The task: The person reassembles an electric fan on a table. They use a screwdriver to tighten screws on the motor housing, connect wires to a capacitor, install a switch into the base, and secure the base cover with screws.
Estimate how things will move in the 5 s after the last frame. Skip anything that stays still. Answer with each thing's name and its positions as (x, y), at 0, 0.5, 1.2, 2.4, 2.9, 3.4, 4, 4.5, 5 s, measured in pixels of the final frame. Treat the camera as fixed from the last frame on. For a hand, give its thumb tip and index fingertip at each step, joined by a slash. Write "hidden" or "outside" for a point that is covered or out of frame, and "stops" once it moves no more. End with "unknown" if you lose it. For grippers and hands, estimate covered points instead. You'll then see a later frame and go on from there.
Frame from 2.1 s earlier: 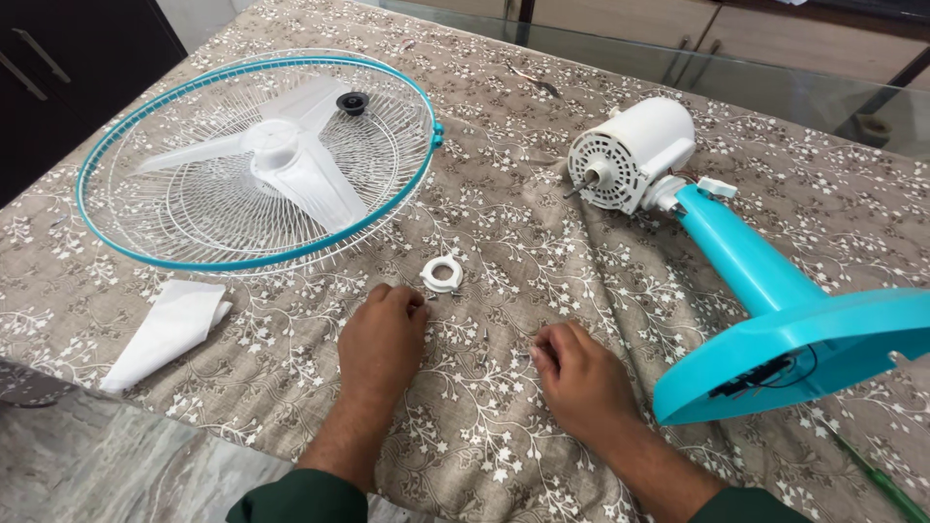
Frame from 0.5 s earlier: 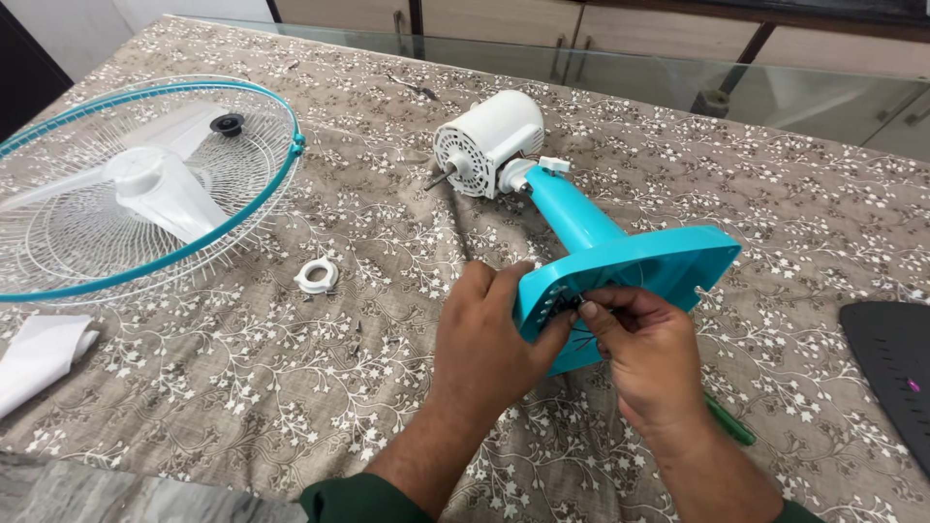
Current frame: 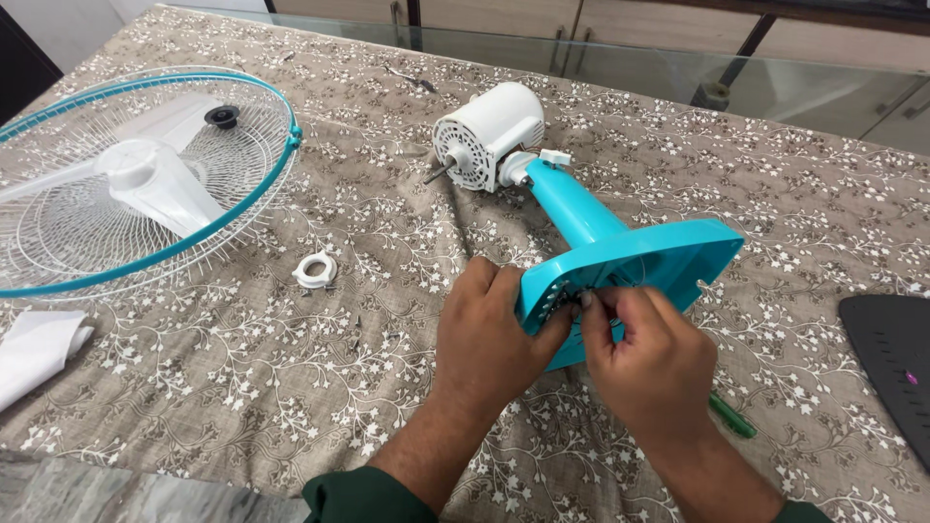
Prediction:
green screwdriver: (725, 411) (725, 411) (725, 411) (725, 411) (725, 411) (725, 411) (725, 411) (725, 411) (716, 385)
right hand: (588, 300)/(602, 304) (586, 296)/(597, 288) (579, 302)/(589, 298) (577, 296)/(599, 299) (582, 296)/(599, 301) (580, 289)/(589, 300) (586, 286)/(594, 289) (591, 317)/(613, 315) (728, 404)/(740, 399)

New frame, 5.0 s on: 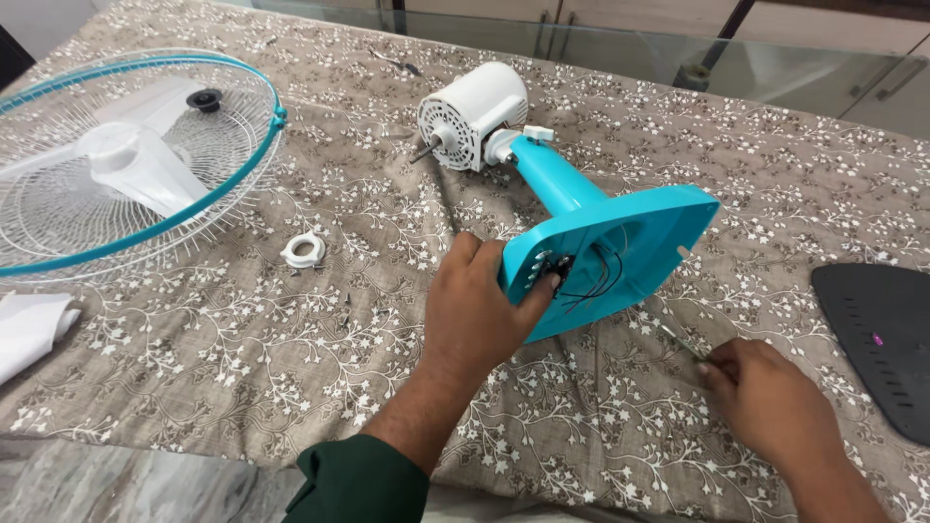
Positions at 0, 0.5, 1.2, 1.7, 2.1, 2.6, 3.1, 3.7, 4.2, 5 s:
green screwdriver: (696, 356) (641, 370) (615, 390) (607, 361) (598, 341) (589, 331) (588, 327) (605, 352) (615, 346) (601, 335)
left hand: (549, 283)/(510, 262) (554, 278)/(525, 237) (554, 282)/(519, 251) (554, 280)/(518, 254) (552, 281)/(520, 253) (555, 281)/(518, 256) (552, 281)/(521, 256) (553, 282)/(516, 260) (555, 283)/(516, 259) (555, 286)/(520, 248)
right hand: (706, 371)/(718, 367) (618, 335)/(628, 305) (604, 327)/(614, 303) (597, 316)/(629, 300) (603, 303)/(619, 301) (608, 301)/(627, 297) (601, 302)/(626, 299) (592, 306)/(620, 295) (596, 303)/(622, 298) (612, 298)/(597, 320)

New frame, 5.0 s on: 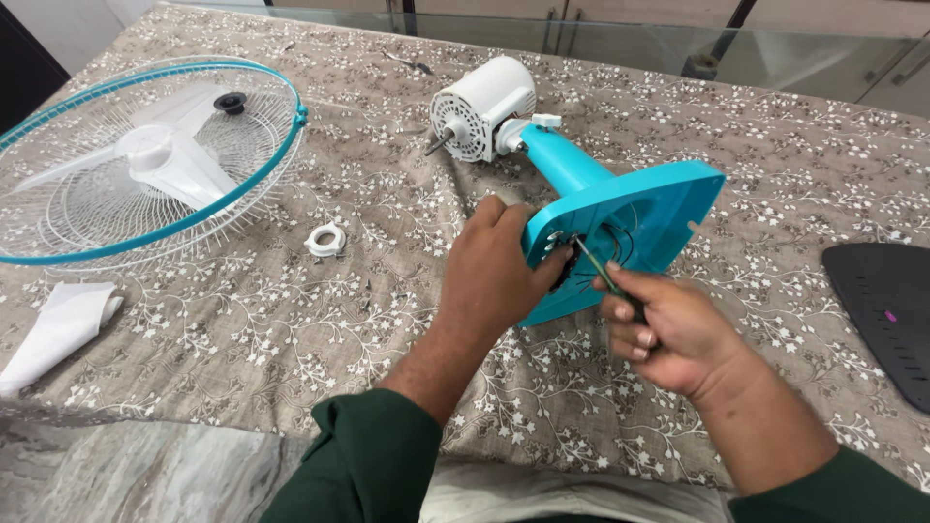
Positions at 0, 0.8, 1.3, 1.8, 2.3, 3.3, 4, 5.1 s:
green screwdriver: (610, 282) (601, 348) (603, 355) (626, 323) (602, 284) (594, 282) (602, 279) (598, 289)
left hand: (568, 253)/(534, 218) (553, 309)/(585, 315) (566, 313)/(601, 331) (594, 345)/(573, 322) (552, 292)/(525, 229) (546, 285)/(532, 255) (551, 288)/(534, 256) (557, 292)/(525, 254)
right hand: (624, 268)/(610, 289) (574, 365)/(582, 335) (583, 370)/(587, 351) (593, 336)/(594, 329) (567, 299)/(564, 287) (558, 298)/(562, 292) (566, 297)/(570, 293) (588, 302)/(583, 282)

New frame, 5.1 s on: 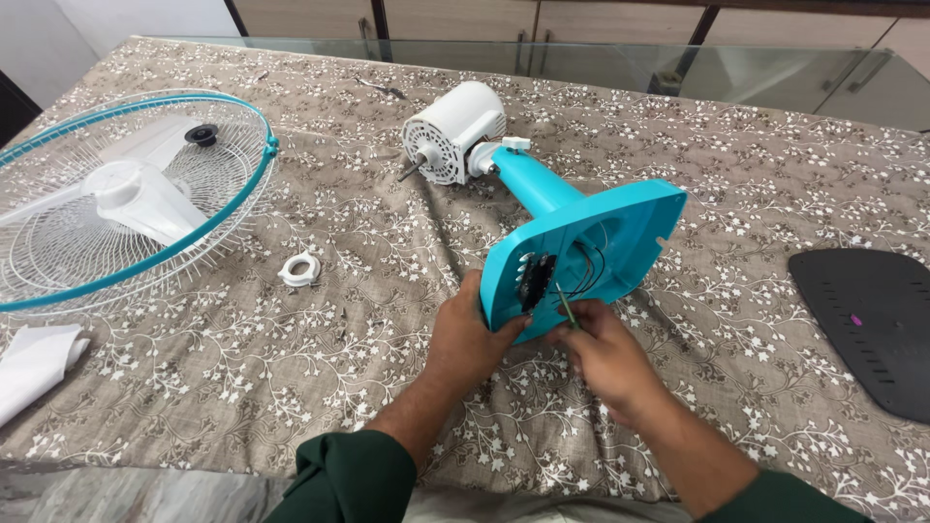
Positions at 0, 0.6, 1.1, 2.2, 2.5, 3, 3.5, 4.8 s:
green screwdriver: (570, 315) (569, 354) (572, 354) (563, 346) (564, 343) (564, 342) (567, 356) (559, 352)
right hand: (560, 329)/(555, 309) (564, 365)/(560, 336) (568, 363)/(560, 333) (561, 350)/(566, 354) (564, 343)/(563, 353) (559, 345)/(568, 343) (561, 346)/(561, 342) (551, 352)/(556, 345)

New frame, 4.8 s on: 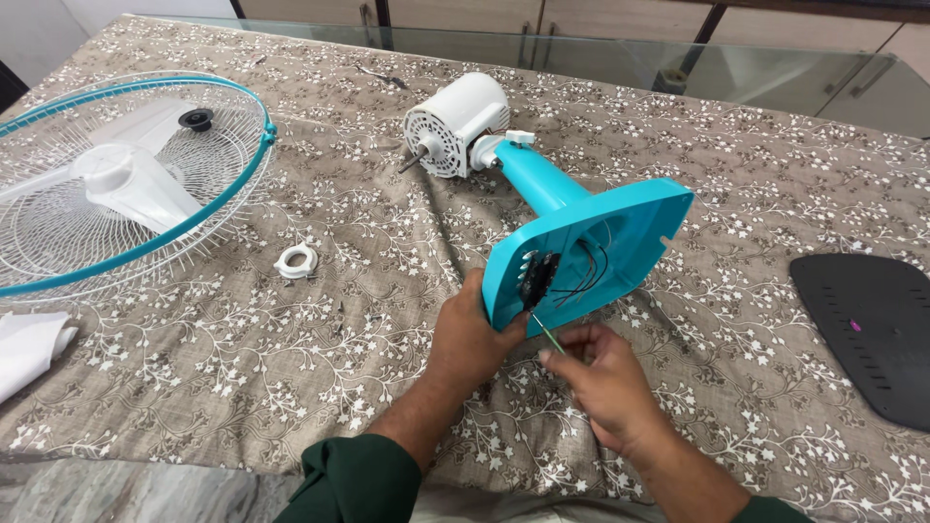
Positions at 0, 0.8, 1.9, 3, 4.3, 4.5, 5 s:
green screwdriver: (561, 350) (557, 344) (551, 344) (512, 372) (230, 293) stops
black base cover plate: (869, 333) (869, 333) (869, 333) (869, 333) (869, 333) (844, 306) (864, 334)
left hand: (528, 317)/(497, 283) (528, 319)/(497, 285) (527, 316)/(497, 283) (483, 373)/(493, 350) (256, 315)/(221, 299) (333, 297)/(317, 280) (421, 302)/(417, 289)
right hand: (553, 350)/(558, 343) (558, 340)/(558, 351) (551, 345)/(551, 348) (516, 379)/(509, 374) (603, 333)/(609, 319) (804, 317)/(834, 315) (862, 321)/(864, 318)

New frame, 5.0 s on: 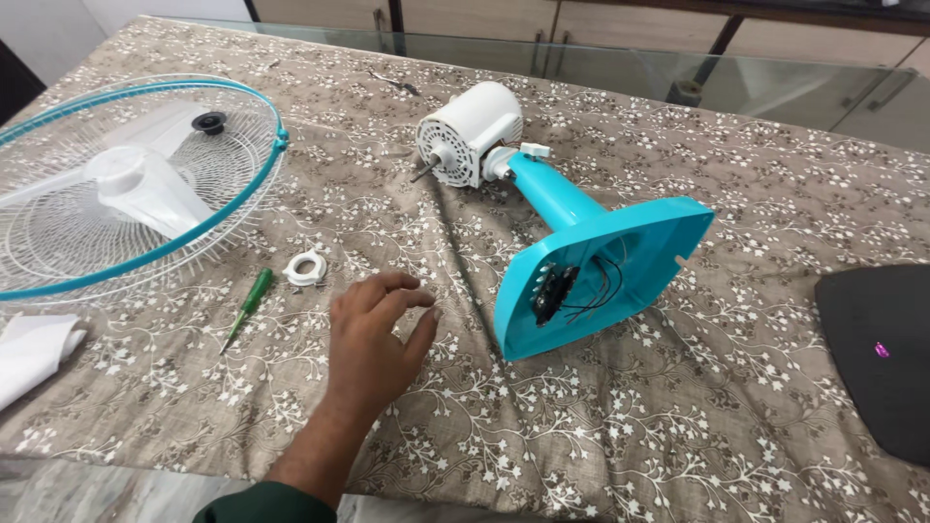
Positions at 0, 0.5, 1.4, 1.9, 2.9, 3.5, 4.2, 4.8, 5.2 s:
teal fan stand with white motor: (570, 209) (570, 209) (570, 209) (570, 209) (570, 209) (570, 209) (549, 214) stops
black base cover plate: (882, 356) (812, 318) (640, 359) (799, 256) (650, 291) (612, 264) (572, 282) (584, 273) (589, 270)
left hand: (431, 315)/(427, 302) (529, 384)/(515, 332) (577, 396)/(560, 327) (592, 442)/(588, 389) (572, 346)/(565, 302) (561, 289)/(535, 232) (522, 276)/(500, 225) (560, 281)/(515, 207) (562, 274)/(515, 203)
right hand: (880, 341)/(881, 338) (928, 366)/(904, 319) (729, 346)/(719, 314) (786, 353)/(771, 341) (678, 310)/(689, 271) (656, 289)/(674, 267) (627, 292)/(636, 244) (637, 271)/(664, 214) (641, 273)/(666, 218)

